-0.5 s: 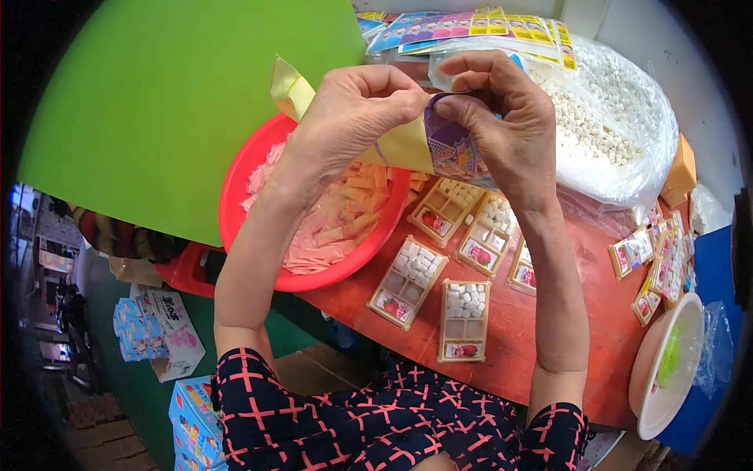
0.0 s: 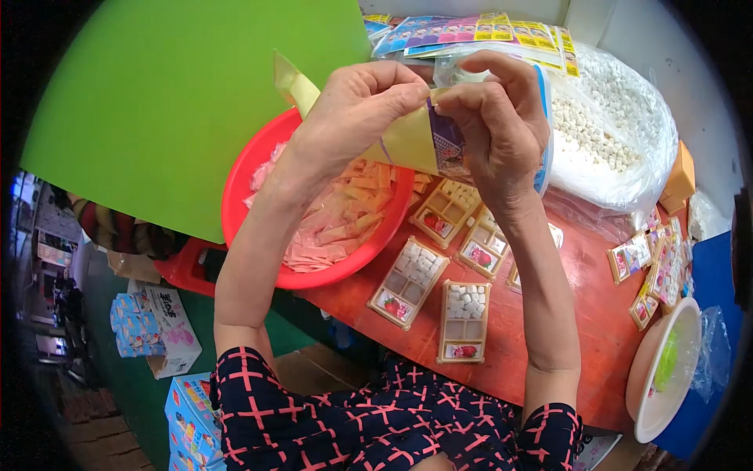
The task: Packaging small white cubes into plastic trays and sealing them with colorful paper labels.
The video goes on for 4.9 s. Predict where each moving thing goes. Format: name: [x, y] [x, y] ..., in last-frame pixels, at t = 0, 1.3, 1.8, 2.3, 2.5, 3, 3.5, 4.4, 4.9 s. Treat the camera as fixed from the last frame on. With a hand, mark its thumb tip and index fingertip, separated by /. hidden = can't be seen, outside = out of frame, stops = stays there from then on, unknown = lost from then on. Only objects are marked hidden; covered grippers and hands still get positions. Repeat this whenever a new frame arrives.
purple paper label: [448, 144] [596, 332] [604, 346] [601, 354] [606, 361] [601, 361] [602, 368] [559, 365] [555, 338]
plastic tray of white cubes: [532, 257] [532, 257] [532, 257] [549, 306] [554, 309] [556, 302] [561, 331] [568, 331] [568, 331]
pale yellow label backing sheet: [388, 135] [352, 128] stops
left hand: [426, 94]/[426, 105] [434, 172]/[439, 164] [521, 220]/[536, 200] [549, 297]/[563, 268] [548, 308]/[567, 284] [560, 336]/[572, 288] [567, 366]/[585, 313] [558, 351]/[554, 323] [547, 327]/[550, 302]
right hand: [454, 99]/[449, 94] [629, 365]/[625, 354] [631, 376]/[627, 368] [631, 382]/[624, 385] [634, 391]/[628, 390] [632, 388]/[626, 390] [644, 385]/[634, 390] [601, 370]/[595, 370] [577, 343]/[582, 356]

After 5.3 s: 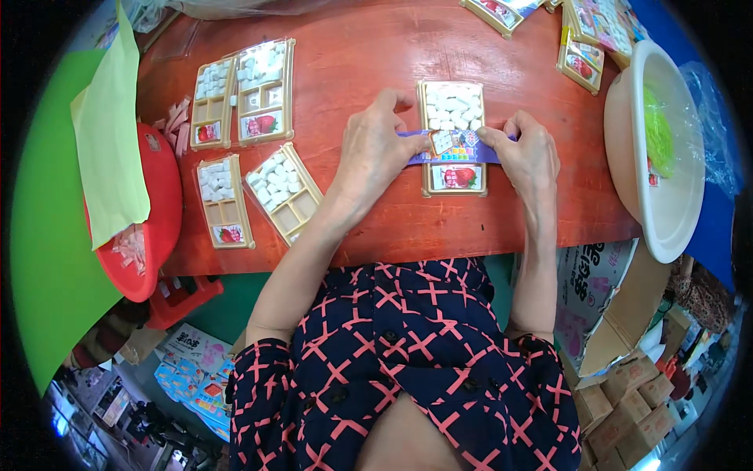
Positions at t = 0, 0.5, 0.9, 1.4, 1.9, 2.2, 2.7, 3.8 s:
purple paper label: [454, 146] [475, 235] [481, 239] [482, 242] [469, 209] [499, 215] [469, 266] [512, 66]
plastic tray of white cubes: [453, 137] [480, 219] [489, 231] [482, 220] [473, 176] [519, 236] [503, 264] [507, 55]
left hand: [427, 140]/[405, 105] [453, 216]/[448, 182] [459, 222]/[455, 200] [443, 248]/[465, 221] [446, 225]/[452, 209] [449, 248]/[459, 238] [470, 250]/[470, 239] [358, 123]/[339, 90]
right hand: [485, 129]/[515, 145] [505, 229]/[523, 251] [508, 236]/[524, 258] [510, 220]/[546, 209] [476, 192]/[498, 166] [520, 209]/[512, 208] [522, 229]/[500, 228] [522, 64]/[536, 51]

